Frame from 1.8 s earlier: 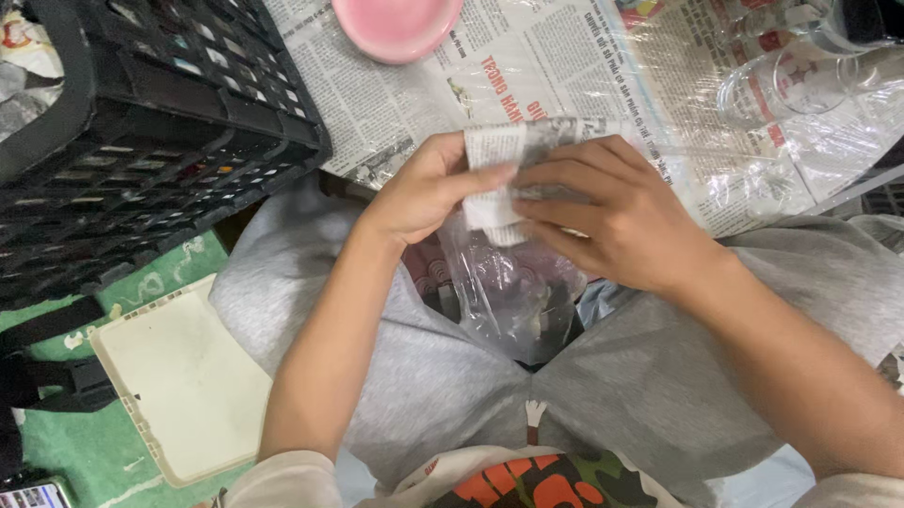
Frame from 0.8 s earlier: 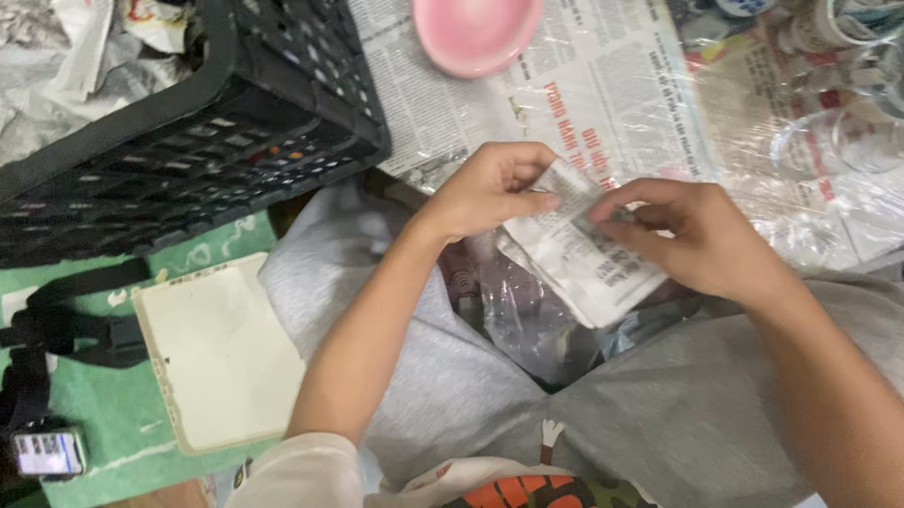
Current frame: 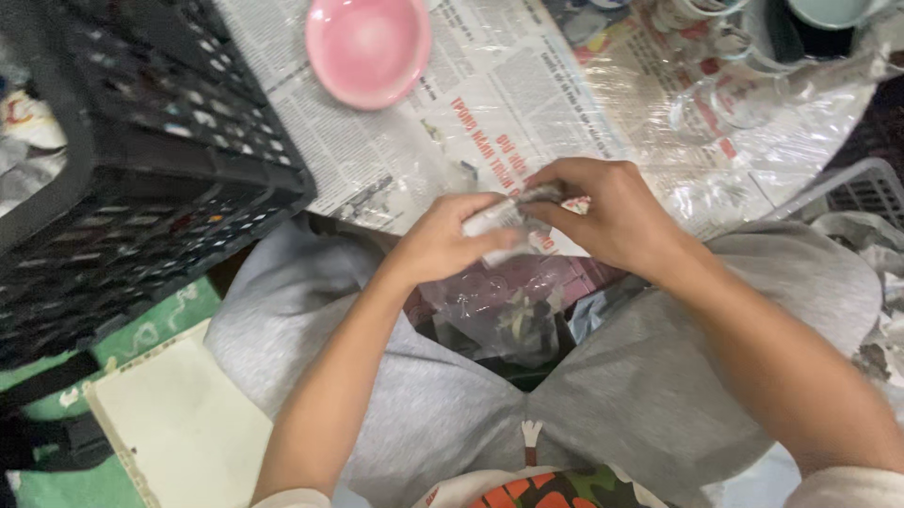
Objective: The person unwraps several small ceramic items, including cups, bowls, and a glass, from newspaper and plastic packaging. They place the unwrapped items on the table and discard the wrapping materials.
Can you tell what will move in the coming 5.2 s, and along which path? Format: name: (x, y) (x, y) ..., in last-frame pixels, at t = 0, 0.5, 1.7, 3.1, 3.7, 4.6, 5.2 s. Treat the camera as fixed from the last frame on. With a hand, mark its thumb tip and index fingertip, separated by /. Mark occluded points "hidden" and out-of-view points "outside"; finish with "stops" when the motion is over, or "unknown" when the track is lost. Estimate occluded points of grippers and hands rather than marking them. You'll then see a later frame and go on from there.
folded newspaper piece with black headline: (508, 222) (628, 142) (720, 109) (736, 116) stops
newspaper wrapper with thin blue headline: hidden hidden hidden outside (470, 205) (493, 235) (505, 247)
left hand: (518, 237)/(520, 217) (497, 186)/(517, 178) (507, 221)/(518, 196) (448, 186)/(454, 145) (448, 164)/(480, 155) (476, 186)/(512, 191) (472, 178)/(522, 194)
right hand: (535, 213)/(529, 185) (719, 140)/(695, 137) (727, 111)/(733, 93) (454, 8)/outside (518, 247)/(489, 221) (513, 237)/(495, 215) (531, 186)/(533, 175)

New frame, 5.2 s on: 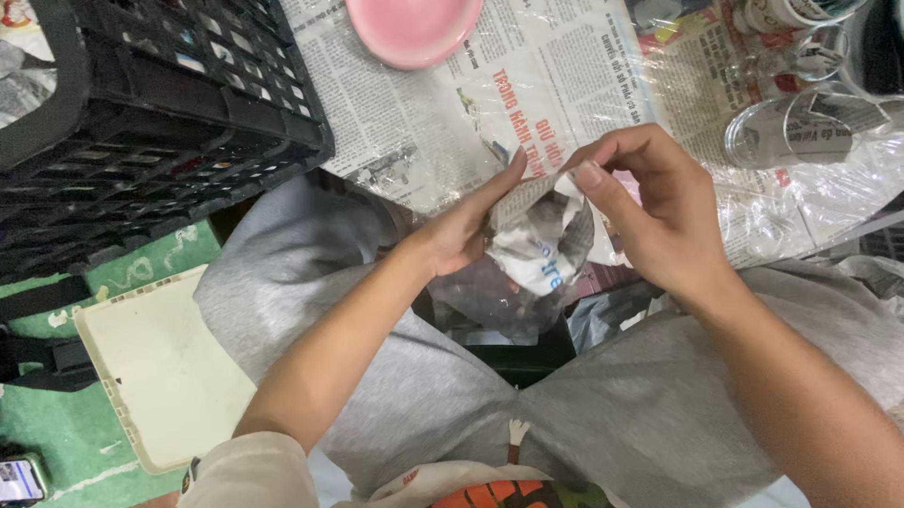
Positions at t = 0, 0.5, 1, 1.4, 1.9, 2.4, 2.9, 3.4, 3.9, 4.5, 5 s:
newspaper wrapper with thin blue headline: (540, 236) (557, 235) (513, 172) (503, 178) (494, 177) (495, 174) (476, 122) (502, 142) (509, 144) (512, 194) (520, 187)
white cup with teal center: hidden hidden hidden (527, 211) (523, 221) (525, 214) (521, 181) (539, 197) (559, 184) (566, 175) (596, 150)
left hand: (514, 156)/(562, 181) (540, 201)/(570, 216) (484, 171)/(523, 173) (474, 170)/(514, 167) (475, 175)/(515, 170) (480, 177)/(521, 170) (484, 181)/(514, 171) (484, 182)/(510, 176) (479, 148)/(512, 140) (509, 154)/(532, 147) (497, 142)/(503, 156)
right hand: (586, 175)/(589, 163) (565, 129)/(572, 129) (548, 256)/(557, 209) (527, 307)/(501, 293) (558, 271)/(565, 217) (535, 295)/(539, 240) (539, 256)/(579, 144) (578, 181)/(586, 153) (600, 170)/(607, 149) (602, 159)/(609, 142) (626, 135)/(637, 122)

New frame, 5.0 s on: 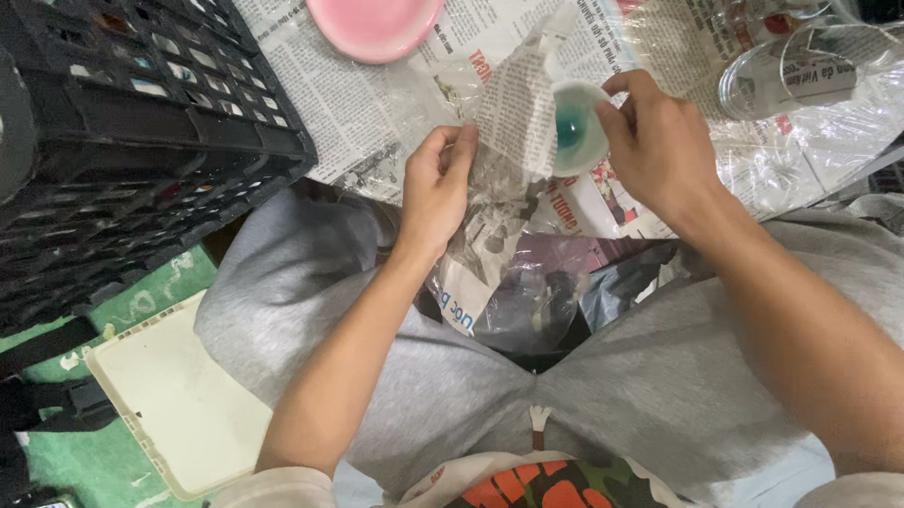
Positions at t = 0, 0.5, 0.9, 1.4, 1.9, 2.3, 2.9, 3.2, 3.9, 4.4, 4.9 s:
newspaper wrapper with thin blue headline: (501, 176) (508, 183) (528, 232) (524, 159) (570, 254) (542, 224) (532, 230) (541, 231) (534, 154) (564, 105) (571, 97)
white cup with teal center: (575, 128) (577, 122) (579, 116) (579, 116) (579, 116) (579, 116) (579, 116) (579, 116) (579, 116) (579, 116) (575, 103)
left hand: (472, 133)/(481, 147) (480, 143)/(489, 145) (502, 234)/(509, 196) (520, 178)/(518, 156) (482, 188)/(511, 183) (525, 218)/(539, 179) (508, 220)/(527, 210) (506, 279)/(547, 248) (527, 160)/(546, 151) (517, 163)/(554, 113) (507, 159)/(546, 90)
right hand: (604, 109)/(613, 94) (590, 140)/(630, 12) (644, 137)/(611, 154) (540, 211)/(540, 127) (596, 206)/(579, 202) (603, 187)/(551, 163) (560, 232)/(541, 191) (570, 244)/(569, 189) (583, 200)/(552, 172) (581, 153)/(569, 138) (563, 184)/(558, 110)

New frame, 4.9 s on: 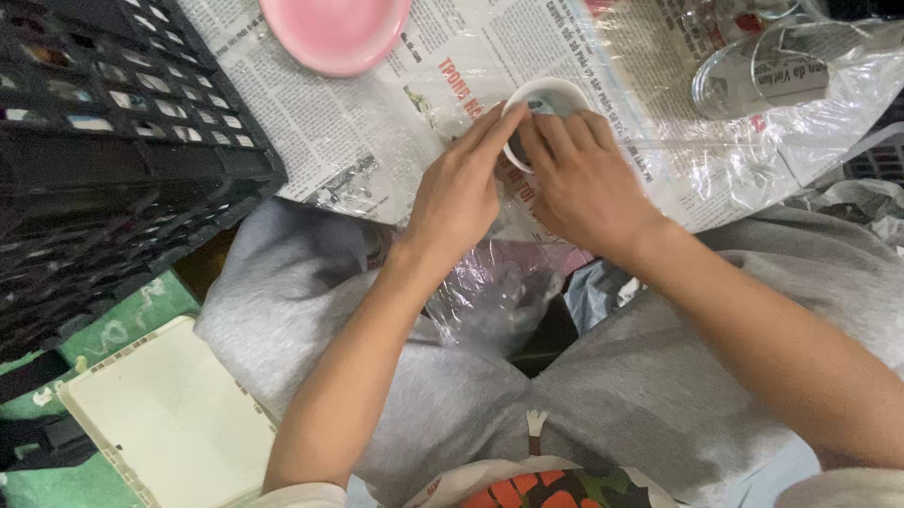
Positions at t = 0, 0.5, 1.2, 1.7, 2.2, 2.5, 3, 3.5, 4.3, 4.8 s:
newspaper wrapper with thin blue headline: (542, 106) (539, 121) (789, 128) (796, 132) (804, 135) stops
white cup with teal center: (547, 113) (553, 120) (829, 105) (824, 95) (821, 119) stops
newspaper wrapper with bold blue headline: hidden hidden hidden hidden hidden outside outside outside (508, 171) (515, 205)
left hand: (482, 170)/(517, 100) (497, 172)/(503, 97) (518, 196)/(514, 157) (508, 204)/(503, 160) (490, 193)/(478, 104) (444, 173)/(399, 95) (413, 142)/(358, 55) (397, 138)/(388, 132) (490, 152)/(502, 108) (458, 124)/(489, 132)
right hand: (541, 192)/(531, 118) (553, 178)/(528, 130) (770, 160)/(795, 123) (745, 146)/(813, 138) (570, 196)/(577, 157) (423, 48)/(399, 16) outside (445, 64)/(445, 34) (540, 260)/(525, 191) (572, 184)/(567, 136)

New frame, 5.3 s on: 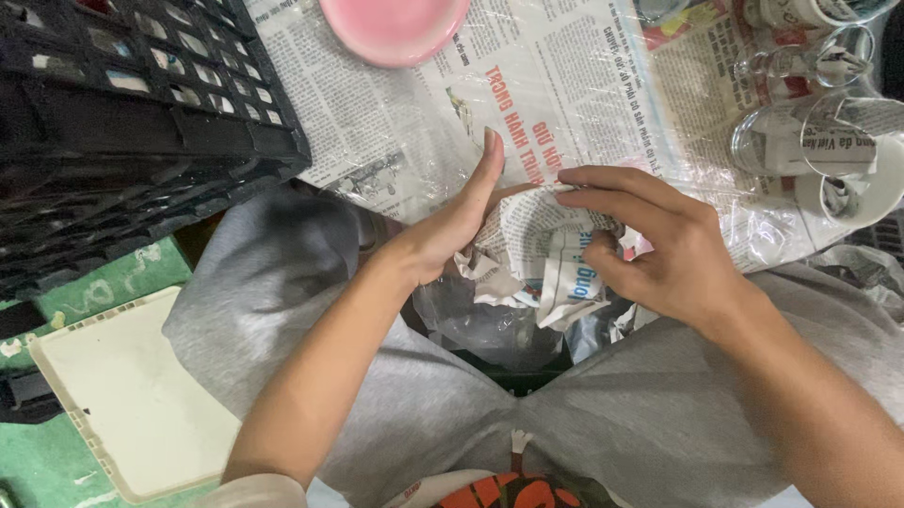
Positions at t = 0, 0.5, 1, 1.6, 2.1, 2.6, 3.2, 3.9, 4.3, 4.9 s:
newspaper wrapper with bold blue headline: (544, 251) (541, 200) (542, 166) (532, 154) (518, 144) (507, 142) (520, 195) (474, 161) (470, 119) (556, 195)
light blue floral cup: hidden (545, 270) (559, 252) (544, 220) (548, 212) (546, 212) (569, 204) (598, 132) (607, 124) (607, 124)
left hand: (493, 138)/(525, 154) (498, 158)/(534, 162) (518, 190)/(545, 198) (483, 156)/(505, 130) (458, 139)/(520, 136) (478, 169)/(510, 164) (524, 211)/(522, 142) (453, 138)/(443, 98) (430, 129)/(428, 82) (539, 217)/(542, 160)
right hand: (596, 235)/(566, 197) (598, 184)/(600, 179) (602, 163)/(625, 145) (598, 207)/(587, 192) (665, 188)/(645, 185) (587, 203)/(613, 188) (598, 190)/(607, 194) (633, 139)/(637, 168) (664, 118)/(674, 109) (571, 232)/(552, 198)

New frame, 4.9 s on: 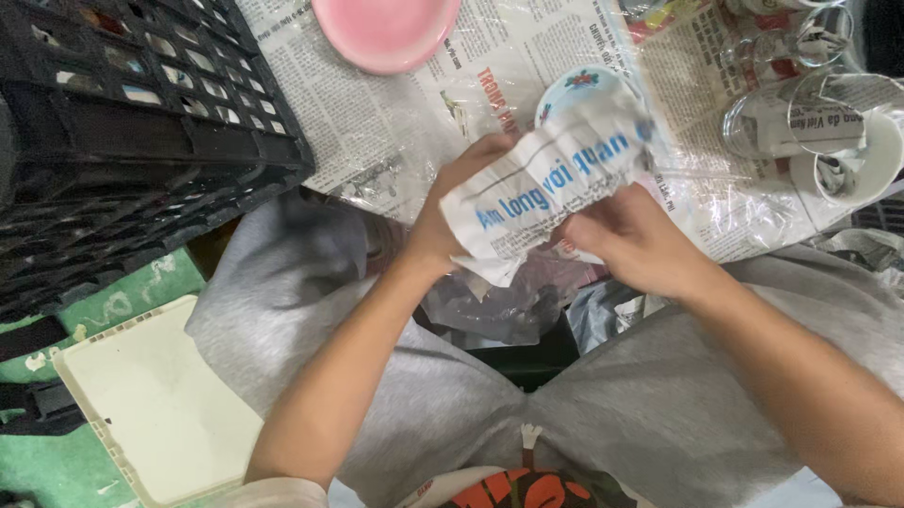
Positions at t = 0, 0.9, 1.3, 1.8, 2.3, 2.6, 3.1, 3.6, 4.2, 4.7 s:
newspaper wrapper with bold blue headline: (548, 186) (547, 211) (558, 216) (559, 195) (536, 181) (576, 137) (565, 127) (570, 132) (742, 141) (886, 149)
light blue floral cup: (582, 96) (582, 96) (582, 96) (582, 96) (582, 96) (582, 96) (628, 105) (634, 110) outside outside
left hand: (534, 210)/(535, 156) (542, 213)/(552, 152) (545, 209)/(525, 191) (538, 210)/(550, 193) (519, 167)/(527, 169) (524, 157)/(523, 133) (538, 161)/(538, 109) (542, 154)/(544, 116) (538, 172)/(552, 163) (553, 196)/(562, 183)
right hand: (566, 224)/(548, 194) (596, 215)/(571, 157) (570, 213)/(570, 171) (580, 204)/(567, 180) (587, 231)/(542, 199) (603, 154)/(586, 142) (578, 161)/(570, 143) (584, 184)/(566, 154) (863, 226)/(876, 219) (840, 195)/(859, 186)

